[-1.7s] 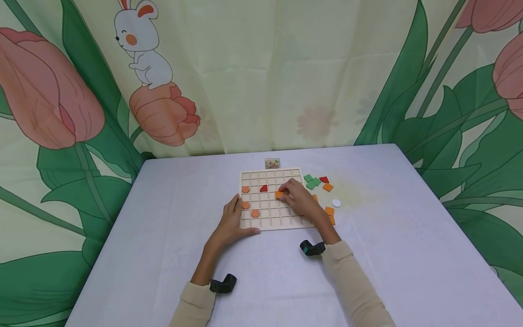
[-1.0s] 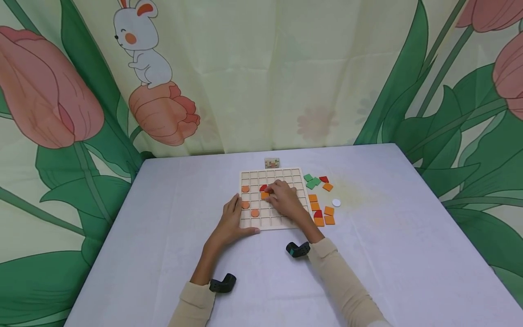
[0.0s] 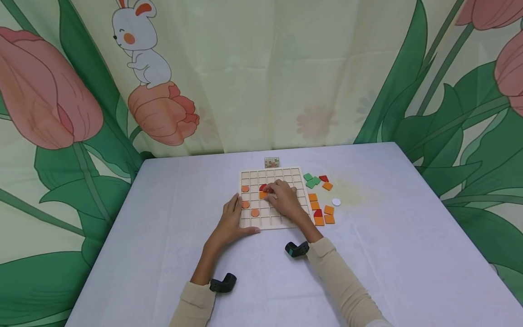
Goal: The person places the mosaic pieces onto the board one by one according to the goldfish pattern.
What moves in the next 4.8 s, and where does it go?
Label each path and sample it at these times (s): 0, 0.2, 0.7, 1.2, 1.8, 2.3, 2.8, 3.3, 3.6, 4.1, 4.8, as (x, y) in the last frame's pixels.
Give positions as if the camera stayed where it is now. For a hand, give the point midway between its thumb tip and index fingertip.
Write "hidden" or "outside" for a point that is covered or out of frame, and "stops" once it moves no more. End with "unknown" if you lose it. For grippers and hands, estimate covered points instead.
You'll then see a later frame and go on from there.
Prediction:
white round eye tile: (336, 202) (336, 202) (336, 202) (336, 202) (336, 202) (336, 194) (336, 195) (334, 194) (328, 192) (297, 198) (267, 199)
right hand: (266, 195) (267, 195) (277, 192) (316, 188) (337, 201) (337, 197) (338, 197) (337, 197) (330, 193) (298, 200) (269, 202)

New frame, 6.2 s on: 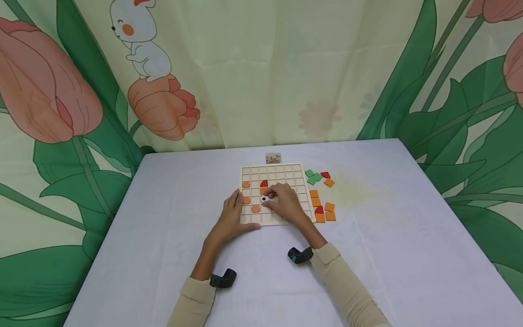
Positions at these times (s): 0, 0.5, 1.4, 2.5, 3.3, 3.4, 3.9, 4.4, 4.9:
red quarter-circle tile: (320, 210) (320, 210) (320, 210) (324, 211) (328, 199) stops
right hand: (266, 200) (266, 199) (305, 197) (324, 212) (329, 199) stops

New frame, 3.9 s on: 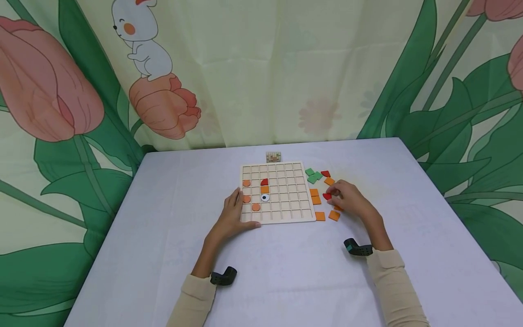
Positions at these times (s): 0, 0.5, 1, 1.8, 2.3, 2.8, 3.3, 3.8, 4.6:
red quarter-circle tile: (327, 196) (327, 196) (327, 196) (311, 195) (287, 200) (269, 205) stops
right hand: (330, 198) (330, 199) (332, 197) (316, 198) (292, 202) (274, 207) stops

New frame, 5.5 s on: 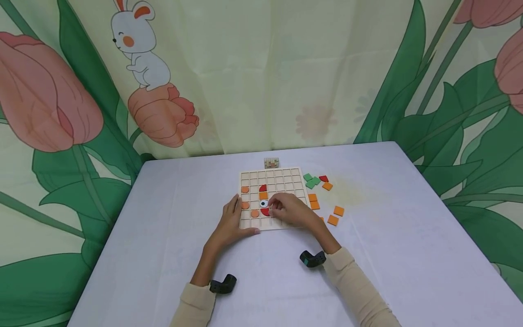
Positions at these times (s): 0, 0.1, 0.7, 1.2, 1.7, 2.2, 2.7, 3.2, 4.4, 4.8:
orange square tile: (312, 197) (312, 197) (312, 197) (312, 197) (312, 195) (314, 191) (300, 189) (277, 193) (273, 194) (272, 194)
right hand: (272, 210) (274, 207) (312, 193) (315, 197) (315, 195) (317, 193) (301, 191) (278, 195) stops

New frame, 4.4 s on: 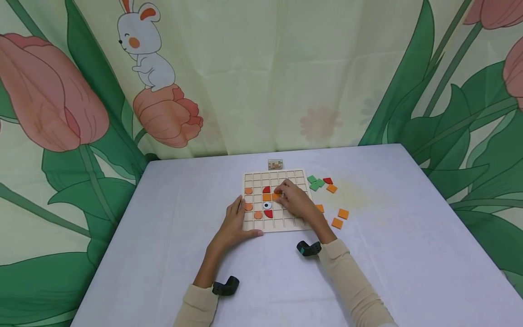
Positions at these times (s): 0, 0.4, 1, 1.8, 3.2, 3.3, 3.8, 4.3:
orange square tile: (320, 208) (320, 208) (320, 208) (320, 208) (320, 202) (320, 201) (302, 203) (281, 206)
right hand: (278, 197) (278, 196) (286, 195) (322, 202) (322, 203) (322, 203) (303, 206) (283, 208)

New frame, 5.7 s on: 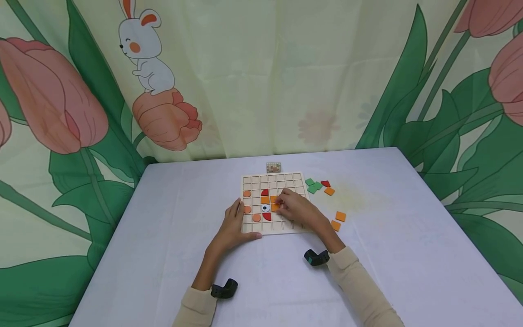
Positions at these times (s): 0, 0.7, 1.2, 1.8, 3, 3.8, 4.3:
orange square tile: (321, 226) (321, 226) (320, 227) (320, 219) (301, 213) (276, 216) (276, 216)
right hand: (279, 210) (303, 212) (318, 224) (322, 221) (303, 215) (278, 219) (278, 219)

